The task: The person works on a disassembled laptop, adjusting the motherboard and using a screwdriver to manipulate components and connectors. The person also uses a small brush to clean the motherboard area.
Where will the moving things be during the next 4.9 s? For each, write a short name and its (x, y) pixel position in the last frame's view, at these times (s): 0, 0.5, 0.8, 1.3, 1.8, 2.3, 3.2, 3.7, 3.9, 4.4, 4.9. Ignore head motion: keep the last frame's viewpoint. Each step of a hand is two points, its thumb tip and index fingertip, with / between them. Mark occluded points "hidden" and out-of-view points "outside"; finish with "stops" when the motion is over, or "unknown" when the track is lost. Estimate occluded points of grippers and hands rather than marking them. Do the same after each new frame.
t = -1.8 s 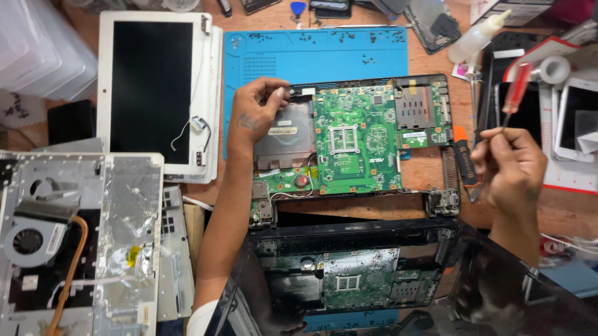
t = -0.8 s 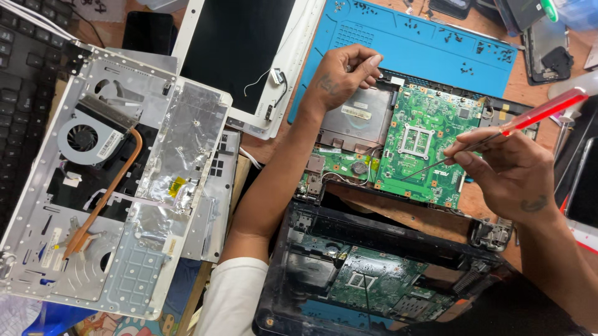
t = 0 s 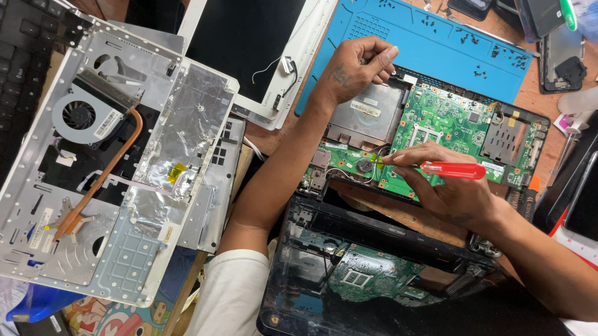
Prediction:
red-handled screwdriver: (427, 167) (427, 152) (421, 150) (412, 146) (416, 131) (413, 135) (419, 133) (410, 138) (406, 139) stops
left hand: (394, 51)/(395, 58) (394, 50)/(395, 58) (392, 44)/(395, 51) (388, 43)/(390, 50) stops
right hand: (398, 176)/(400, 159) (399, 159)/(406, 151) (394, 158)/(398, 148) (387, 155)/(389, 145) (391, 148)/(480, 99) (390, 146)/(452, 107) (419, 141)/(407, 129) (430, 124)/(393, 123) (412, 132)/(386, 133) (389, 154)/(427, 129) (387, 156)/(448, 129)

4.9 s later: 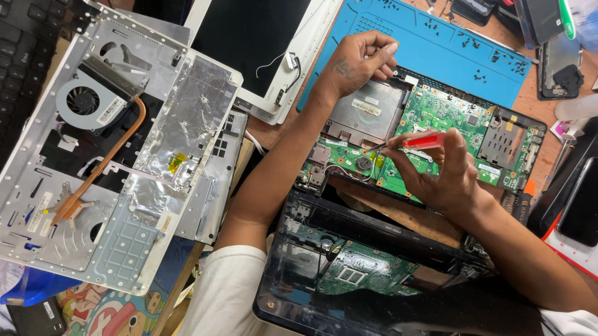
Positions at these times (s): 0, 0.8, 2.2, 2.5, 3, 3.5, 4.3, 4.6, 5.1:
red-handled screwdriver: (409, 143) (486, 144) (464, 157) (466, 156) (460, 157) (448, 157) (515, 161) outside outside
left hand: (394, 46)/(396, 49) (393, 46)/(396, 48) (378, 26)/(389, 42) (376, 27)/(388, 40) (378, 27)/(390, 40) (377, 31)/(388, 41) (380, 33)/(390, 43) (382, 33)/(392, 43) (393, 34)/(401, 45)
right hand: (389, 156)/(453, 129) (454, 152)/(589, 135) (436, 170)/(545, 143) (438, 169)/(549, 142) (433, 165)/(536, 140) (425, 166)/(517, 138) (488, 171)/(566, 149) outside outside

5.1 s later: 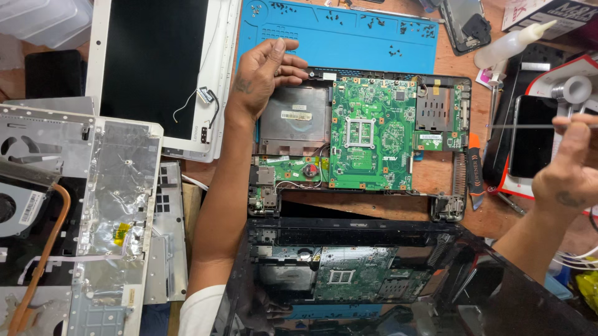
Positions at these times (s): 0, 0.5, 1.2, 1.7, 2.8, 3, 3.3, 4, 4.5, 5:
red-handled screwdriver: (553, 126) (545, 106) (557, 103) (552, 108) (518, 116) (518, 114) (517, 115) (491, 118) stops
right hand: (579, 135)/(564, 133) (521, 108)/(530, 110) (527, 103)/(535, 104) (512, 108)/(525, 115) (500, 116)/(503, 118) (505, 116)/(504, 114) (507, 120)/(503, 113) (506, 115)/(494, 116) (503, 120)/(495, 120) (504, 115)/(499, 112)

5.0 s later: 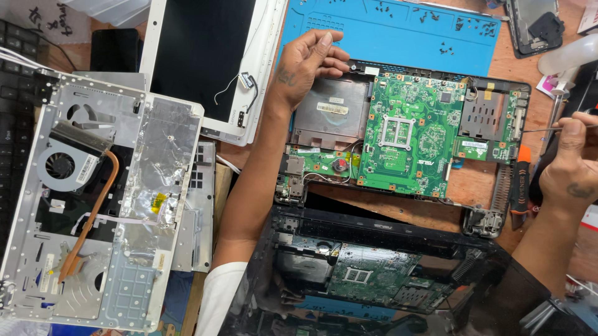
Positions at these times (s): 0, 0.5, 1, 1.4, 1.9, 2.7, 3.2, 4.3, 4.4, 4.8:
red-handled screwdriver: (559, 129) (582, 125) stops
right hand: (572, 126)/(567, 122) (565, 129)/(565, 121) (564, 126)/(567, 123) (563, 126)/(566, 122) (563, 127)/(566, 122) (563, 126)/(565, 123) (564, 125)/(567, 122) (558, 130)/(570, 125) (559, 130)/(570, 124) (565, 126)/(576, 119)

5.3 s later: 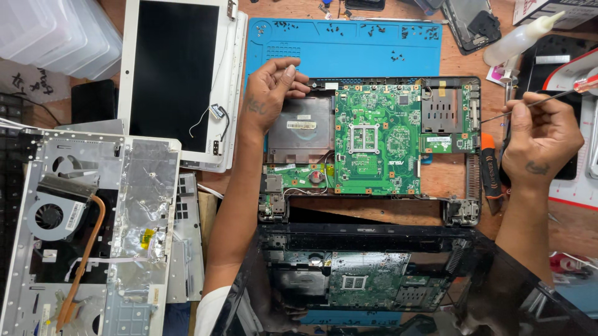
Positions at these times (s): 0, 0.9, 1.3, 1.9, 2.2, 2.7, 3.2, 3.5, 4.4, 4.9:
red-handled screwdriver: (559, 95) (533, 92) (483, 100) (401, 98) (397, 102) (404, 90) (407, 86) (406, 89) stops
left hand: (293, 67)/(299, 62) (323, 95)/(327, 91) (322, 97)/(328, 87) (319, 103)/(323, 86) (316, 100)/(321, 83) (304, 95)/(315, 85) (306, 95)/(315, 85) (278, 73)/(292, 75) (254, 87)/(257, 76) (261, 88)/(265, 80)
right hand: (519, 102)/(528, 97) (496, 113)/(495, 110) (488, 105)/(487, 105) (411, 90)/(408, 80) (406, 91)/(404, 83) (407, 87)/(415, 85) stops

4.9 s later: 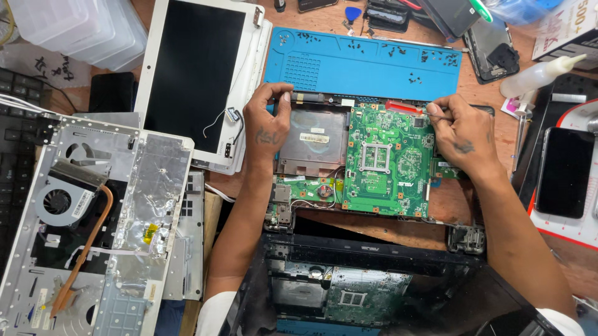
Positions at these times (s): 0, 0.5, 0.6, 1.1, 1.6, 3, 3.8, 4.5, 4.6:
red-handled screwdriver: (422, 111) (423, 106) (425, 107) (425, 106) (424, 110) (477, 175) (470, 174) (476, 178) (475, 177)
right hand: (431, 107)/(437, 107) (430, 103)/(437, 107) (431, 103)/(437, 107) (433, 104)/(438, 105) (432, 104)/(436, 99) (473, 188)/(439, 196) (469, 184)/(434, 197) (474, 187)/(437, 200) (473, 187)/(438, 200)

